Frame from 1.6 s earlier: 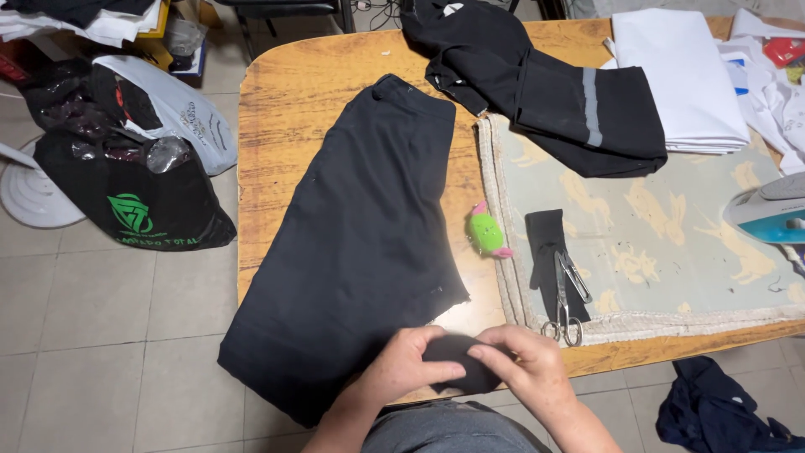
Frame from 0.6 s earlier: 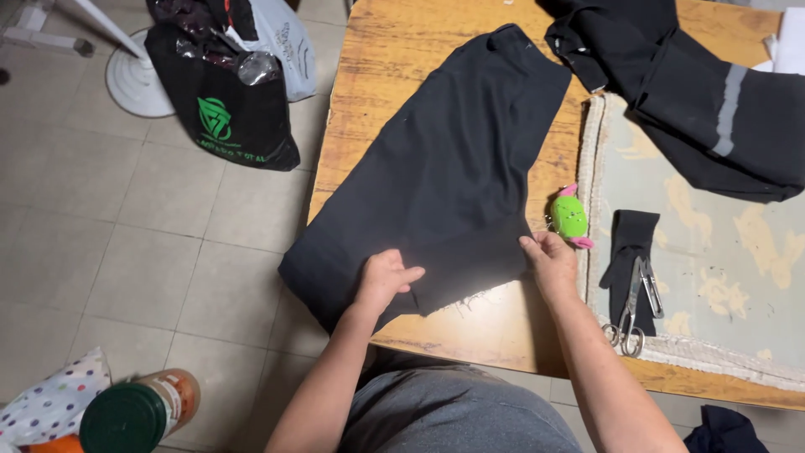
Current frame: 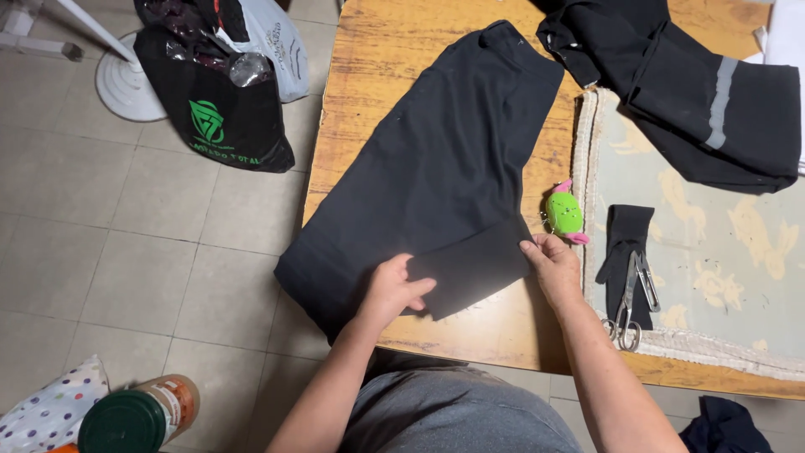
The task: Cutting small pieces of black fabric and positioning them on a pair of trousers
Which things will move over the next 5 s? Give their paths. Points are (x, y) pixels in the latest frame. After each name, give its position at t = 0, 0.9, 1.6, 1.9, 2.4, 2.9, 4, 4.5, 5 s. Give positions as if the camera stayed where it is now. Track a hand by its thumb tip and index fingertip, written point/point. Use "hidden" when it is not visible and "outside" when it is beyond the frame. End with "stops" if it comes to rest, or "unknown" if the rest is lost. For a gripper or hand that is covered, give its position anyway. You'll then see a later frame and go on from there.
left hand: (429, 283)/(422, 270) (418, 290)/(405, 285) (399, 291)/(421, 278) (411, 302)/(421, 289) (421, 303)/(420, 294) (416, 298)/(418, 292) (413, 304)/(398, 302) stops
right hand: (518, 242)/(521, 242) (519, 245)/(519, 243) (553, 246)/(525, 231) (518, 254)/(521, 244) (513, 252)/(523, 236) (514, 255)/(532, 232) (419, 288)/(407, 268) (437, 315)/(411, 288) (459, 317)/(436, 304)

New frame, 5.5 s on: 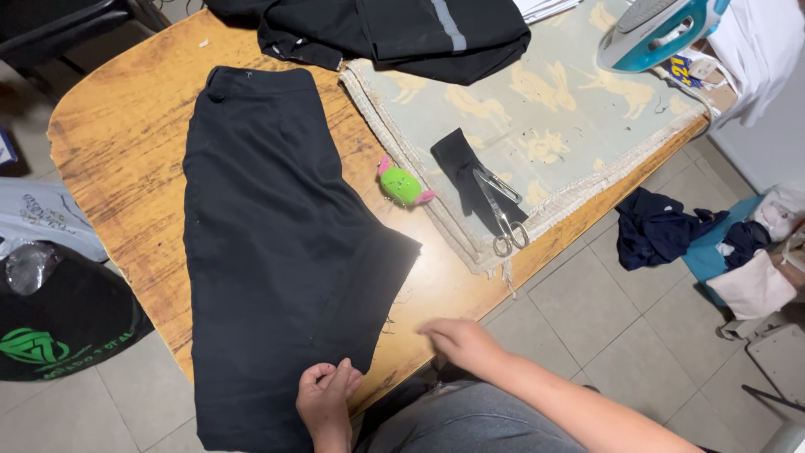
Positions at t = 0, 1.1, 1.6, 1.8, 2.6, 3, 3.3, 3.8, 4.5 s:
black fabric patch: (371, 298) (371, 298) (377, 289) (377, 290) (398, 290) (384, 274) (379, 268) (389, 268) (383, 268)
large silver scissors: (498, 216) (498, 216) (498, 216) (498, 216) (501, 209) (497, 296) (472, 321) (468, 307) (468, 302)
left hand: (344, 360)/(332, 369) (326, 368)/(324, 371) (364, 307)/(331, 286) (366, 304)/(344, 287) (358, 293)/(372, 269) (335, 291)/(361, 256) (354, 289)/(368, 261) (379, 292)/(375, 265) (377, 292)/(350, 257)
right hand: (431, 332)/(416, 331) (570, 435)/(571, 445) (577, 422)/(573, 396) (544, 379)/(548, 359) (517, 242)/(514, 223) (486, 363)/(480, 326) (491, 364)/(456, 332) (481, 360)/(462, 337) (465, 357)/(477, 344)

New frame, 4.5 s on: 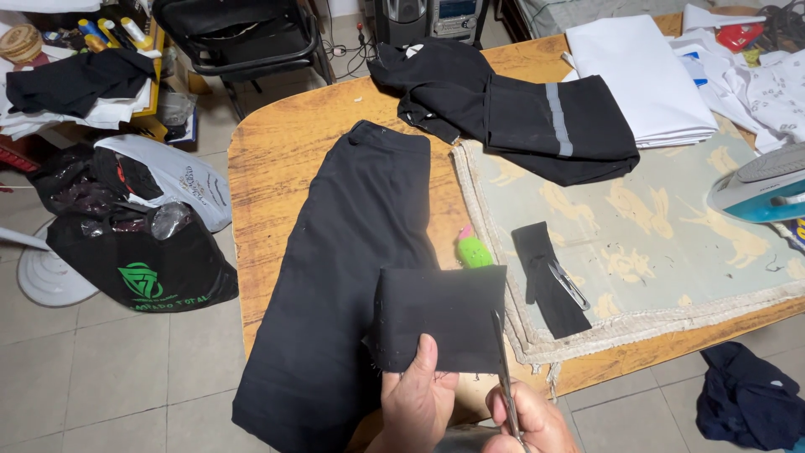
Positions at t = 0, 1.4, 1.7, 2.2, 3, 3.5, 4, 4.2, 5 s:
black fabric patch: (440, 320) (460, 340) (461, 345) (462, 361) (460, 379) (471, 395) (477, 398) (475, 398) (468, 432)
large silver scissors: (506, 381) (517, 382) (520, 386) (522, 392) (531, 407) (534, 413) (541, 419) (568, 369) (623, 308)
small triangular black fabric scrap: hidden hidden hidden hidden (535, 376) (535, 376) (486, 368) (472, 365) (440, 360)
left hand: (428, 339)/(415, 301) (447, 357)/(451, 320) (448, 363)/(452, 327) (453, 376)/(468, 354) (458, 398)/(456, 362) (467, 416)/(466, 376) (475, 419)/(480, 378) (473, 419)/(476, 376) outside/(470, 415)
right hand: (486, 434)/(502, 426) (501, 432)/(516, 420) (505, 441)/(521, 427) (524, 451)/(529, 437) outside/(542, 449) outside/(539, 450) outside (539, 403)/(566, 402) (451, 386)/(446, 350)

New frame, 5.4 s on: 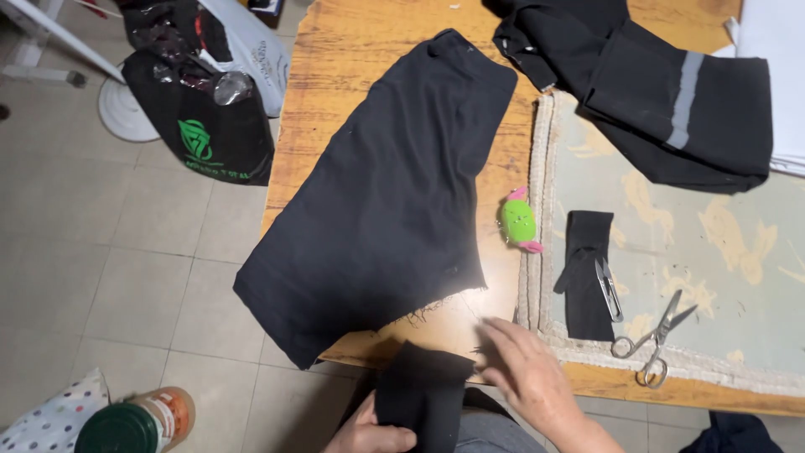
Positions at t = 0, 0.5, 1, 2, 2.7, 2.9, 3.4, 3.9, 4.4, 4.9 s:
black fabric patch: (423, 396) (431, 297) (422, 283) (427, 281) (430, 279) (442, 300) (476, 334) (470, 329) (426, 313) (427, 319)
small triangular black fabric scrap: (479, 349) (495, 351) (495, 351) (511, 338) (543, 439) hidden hidden hidden hidden (528, 404)
left hand: (410, 435)/(424, 380) (364, 328)/(383, 311) (369, 321)/(364, 328) (376, 291)/(364, 294) (399, 311)/(403, 298) (432, 348)/(433, 335) (412, 387)/(403, 377) (353, 323)/(357, 318) (342, 314)/(350, 303) (336, 312)/(344, 298)
right hand: (478, 372)/(481, 324) (471, 296)/(495, 310) (477, 264)/(478, 264) (490, 371)/(491, 367) (536, 447)/(544, 434) (518, 432)/(515, 435) (505, 322)/(509, 320) (442, 375)/(439, 332) (404, 341)/(402, 308) (456, 239)/(468, 244)

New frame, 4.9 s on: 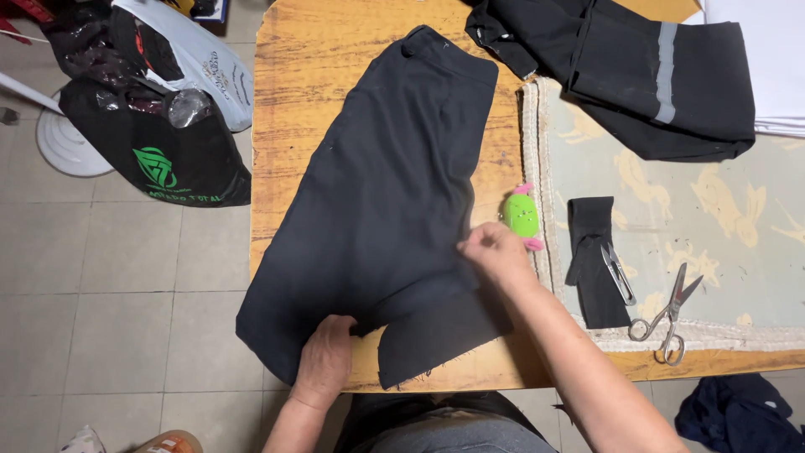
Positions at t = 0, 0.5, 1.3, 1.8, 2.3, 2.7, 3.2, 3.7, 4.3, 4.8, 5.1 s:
black fabric patch: (443, 333) (447, 346) (452, 346) hidden hidden hidden hidden hidden hidden (494, 276) (492, 273)
plain dark trousers: (377, 204) (387, 220) (392, 226) (394, 228) (396, 224) (389, 223) (391, 224) (387, 229) (392, 225) (388, 232) (386, 237)
left hand: (344, 339)/(351, 322) (359, 359)/(372, 352) (384, 373)/(378, 369) (410, 389)/(393, 376) (386, 379)/(401, 368) (363, 401)/(394, 364) (403, 401)/(398, 365) (458, 370)/(473, 321) (449, 357)/(456, 306) (389, 401)/(385, 382) (381, 386)/(380, 377)
right hand: (460, 245)/(473, 249) (478, 287)/(482, 283) (487, 289)/(508, 299) (492, 298)/(503, 303) (499, 304)/(506, 292) (496, 310)/(502, 292) (507, 281)/(506, 272) (502, 278)/(501, 278) (502, 274)/(506, 273) (495, 306)/(505, 291) (499, 302)/(509, 299)

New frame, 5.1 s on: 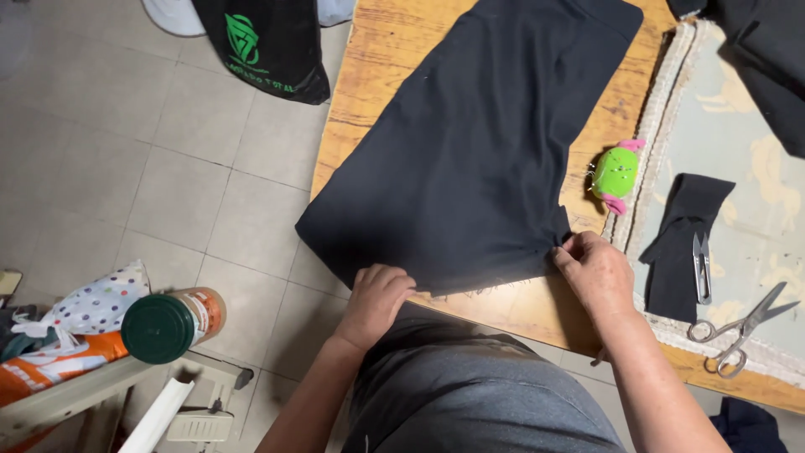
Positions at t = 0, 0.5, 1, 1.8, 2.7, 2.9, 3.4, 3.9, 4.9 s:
black fabric patch: (556, 226) (557, 227) (556, 227) (549, 234) (548, 220) (563, 239) (565, 248) (565, 248) hidden
plain dark trousers: (465, 148) (466, 148) (473, 145) (484, 137) (524, 121) (524, 121) (524, 121) (524, 121) hidden
left hand: (413, 292)/(414, 285) (411, 295)/(416, 290) (410, 307)/(423, 292) (545, 255)/(562, 218) (546, 253)/(561, 222) (551, 249)/(565, 222) (549, 265)/(574, 245) (706, 383)/(731, 376) outside
right hand: (556, 254)/(567, 255) (557, 255)/(565, 249) (558, 255)/(569, 250) (558, 269)/(568, 256) (577, 222)/(573, 223) (569, 268)/(562, 269) (578, 402)/(574, 398) outside outside

